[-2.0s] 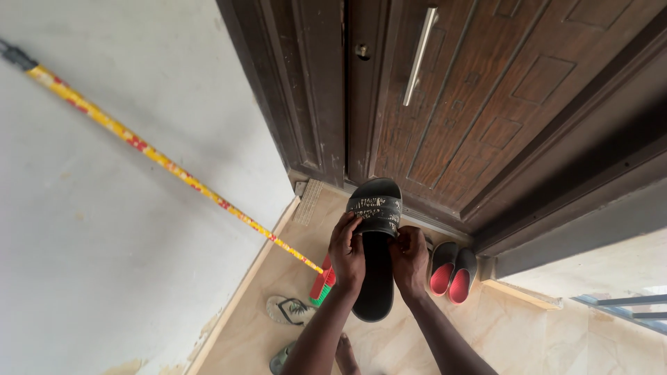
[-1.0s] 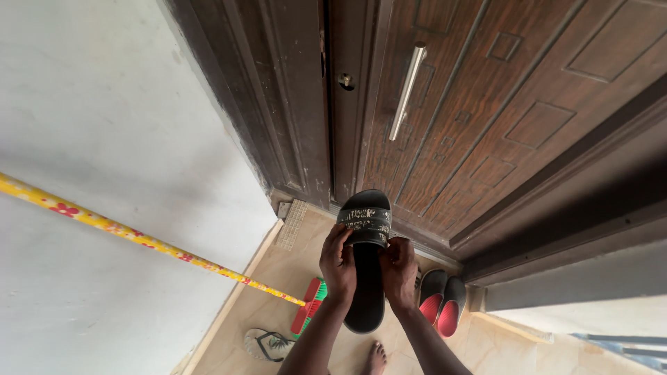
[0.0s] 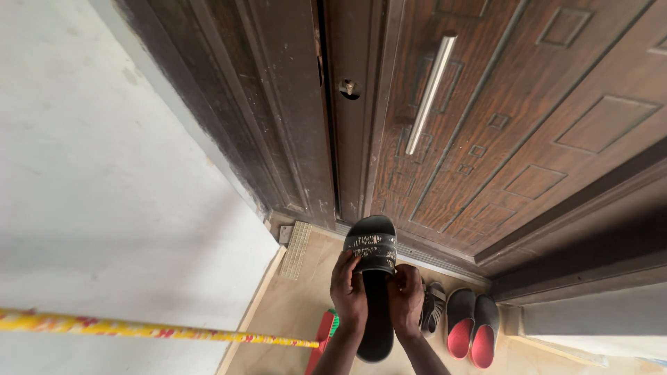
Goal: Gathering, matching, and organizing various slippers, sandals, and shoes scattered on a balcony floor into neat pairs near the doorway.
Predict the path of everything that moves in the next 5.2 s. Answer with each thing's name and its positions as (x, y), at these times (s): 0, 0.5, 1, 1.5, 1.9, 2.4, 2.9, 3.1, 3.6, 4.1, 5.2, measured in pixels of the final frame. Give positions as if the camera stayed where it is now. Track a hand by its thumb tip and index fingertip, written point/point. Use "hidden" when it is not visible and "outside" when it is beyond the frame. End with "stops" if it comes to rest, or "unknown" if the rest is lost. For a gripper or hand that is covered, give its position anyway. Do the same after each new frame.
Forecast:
black slide with white-lettered strap: (373, 286) (357, 252) (358, 237) (359, 237) (365, 278) (369, 358) outside outside (370, 362) (370, 359) (357, 267)
left hand: (355, 274)/(356, 256) (348, 260)/(348, 245) (350, 253)/(350, 239) (355, 261)/(355, 249) (363, 325)/(361, 310) outside outside outside outside outside (379, 306)/(372, 299)
right hand: (394, 279)/(398, 270) (379, 265)/(383, 257) (378, 257)/(381, 250) (381, 266)/(385, 259) (392, 330)/(394, 323) outside outside outside outside outside (386, 308)/(388, 309)

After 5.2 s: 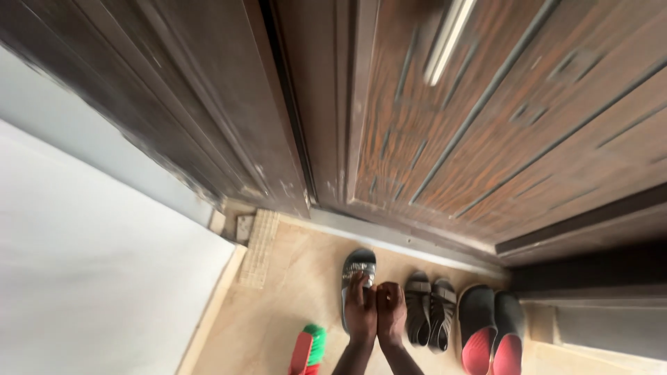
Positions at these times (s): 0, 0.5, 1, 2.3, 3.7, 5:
left hand: (371, 288)/(365, 278) (368, 261)/(361, 247) (354, 275)/(347, 257) (373, 177)/(368, 154) (53, 280)/(39, 264) outside
right hand: (379, 290)/(381, 290) (375, 261)/(379, 260) (364, 276)/(367, 263) (383, 179)/(385, 163) (69, 263)/(66, 249) outside

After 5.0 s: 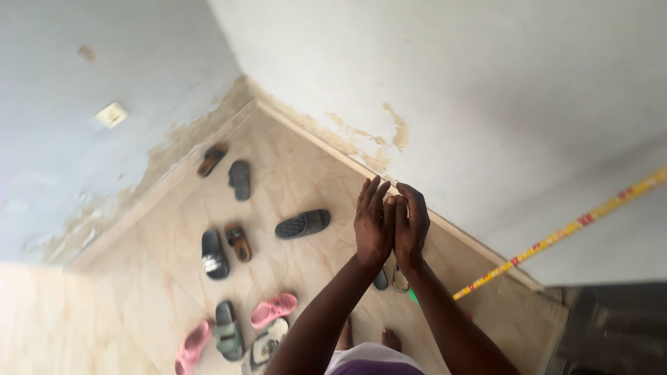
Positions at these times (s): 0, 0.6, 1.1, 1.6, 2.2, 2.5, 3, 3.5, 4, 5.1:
left hand: (390, 201)/(386, 186) (330, 235)/(322, 219) (256, 264)/(248, 249) (169, 282)/(166, 268) (112, 295)/(101, 288) (105, 267)/(90, 263) (103, 236)/(87, 233) (70, 229)/(54, 227) (24, 241)/(10, 240) (54, 248)/(43, 250)
right hand: (401, 200)/(401, 187) (340, 228)/(337, 213) (269, 252)/(262, 239) (186, 271)/(179, 258) (118, 283)/(113, 273) (106, 256)/(99, 251) (99, 226)/(92, 222) (62, 220)/(56, 218) (15, 233)/(8, 232) (50, 241)/(46, 240)

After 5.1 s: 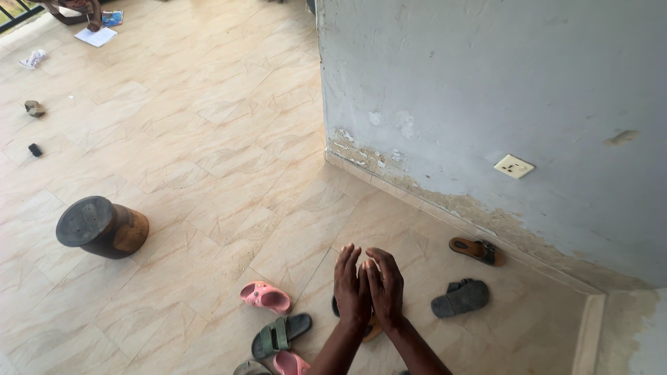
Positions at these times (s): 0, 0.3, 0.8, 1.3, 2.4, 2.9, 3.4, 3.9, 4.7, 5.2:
black slide with white-patterned strap: (338, 303) (338, 303) (338, 303) (338, 303) (338, 303) (338, 303) (358, 280) (358, 277) (352, 261) (355, 260)
left hand: (364, 266)/(358, 250) (359, 267)/(354, 254) (351, 276)/(347, 266) (350, 278)/(345, 270) (349, 277)/(344, 273) (350, 279)/(344, 276) (351, 276)/(346, 273) (352, 274)/(346, 271) (348, 258)/(339, 253) (347, 258)/(335, 249)
right hand: (371, 263)/(371, 250) (365, 264)/(365, 255) (356, 272)/(357, 268) (354, 275)/(356, 270) (353, 273)/(356, 272) (354, 274)/(357, 273) (355, 273)/(357, 273) (356, 273)/(359, 271) (351, 260)/(354, 255) (358, 258)/(359, 250)

